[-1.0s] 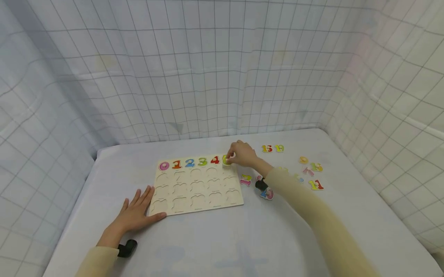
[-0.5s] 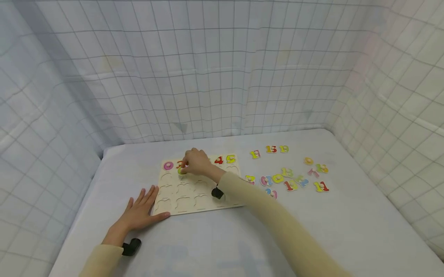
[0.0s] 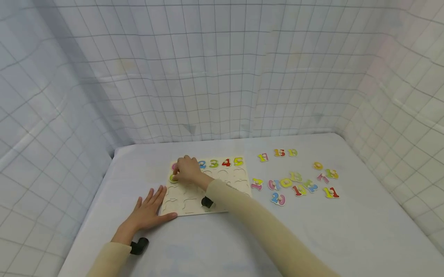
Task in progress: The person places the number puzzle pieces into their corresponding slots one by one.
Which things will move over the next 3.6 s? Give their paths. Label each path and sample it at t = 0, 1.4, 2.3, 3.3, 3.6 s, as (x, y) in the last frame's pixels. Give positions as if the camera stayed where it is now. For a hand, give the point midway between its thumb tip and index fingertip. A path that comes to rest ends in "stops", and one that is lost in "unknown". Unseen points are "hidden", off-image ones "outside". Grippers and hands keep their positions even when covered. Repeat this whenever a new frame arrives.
right hand: (167, 177) (166, 178) (167, 179) (172, 175) (189, 166)

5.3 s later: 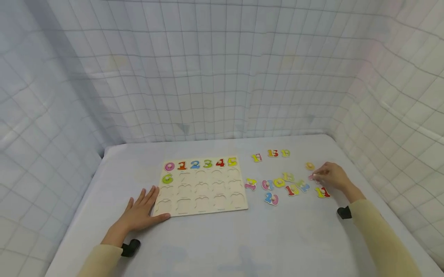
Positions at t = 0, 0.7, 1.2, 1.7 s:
pink number 7 puzzle piece: (314, 177) (311, 177) (290, 167) (212, 164)
right hand: (307, 176) (303, 177) (282, 166) (206, 162)

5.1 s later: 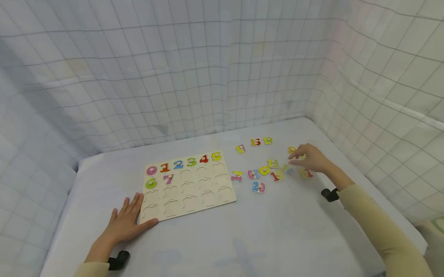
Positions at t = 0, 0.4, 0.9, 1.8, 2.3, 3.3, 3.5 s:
yellow number 8 puzzle piece: (264, 171) (264, 171) (264, 171) (264, 171) (264, 171) (242, 160) (216, 164)
right hand: (282, 162) (303, 157) (300, 155) (272, 162) (257, 171) (235, 162) (210, 166)

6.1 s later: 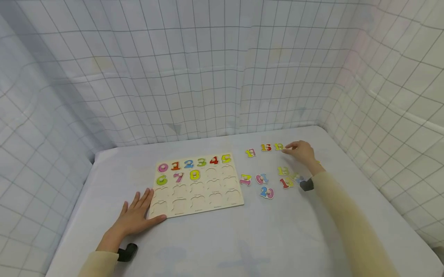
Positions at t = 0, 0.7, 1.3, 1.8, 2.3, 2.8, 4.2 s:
orange number 9 puzzle piece: (303, 158) (303, 158) (297, 156) (248, 154) (212, 167) (210, 173) (211, 173)
right hand: (277, 150) (296, 158) (290, 155) (240, 154) (206, 169) (202, 173) (243, 155)

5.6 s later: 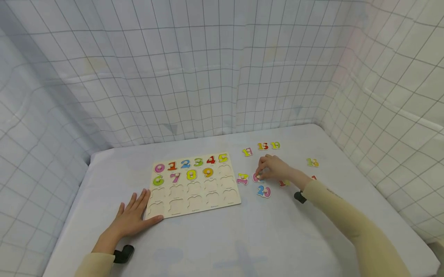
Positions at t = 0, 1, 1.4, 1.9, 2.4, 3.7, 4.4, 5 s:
blue and pink number 10 puzzle piece: (259, 177) (258, 176) (244, 171) (225, 170) stops
right hand: (250, 177) (250, 179) (237, 171) (217, 170) (218, 170) (221, 165) (303, 177) (305, 179)

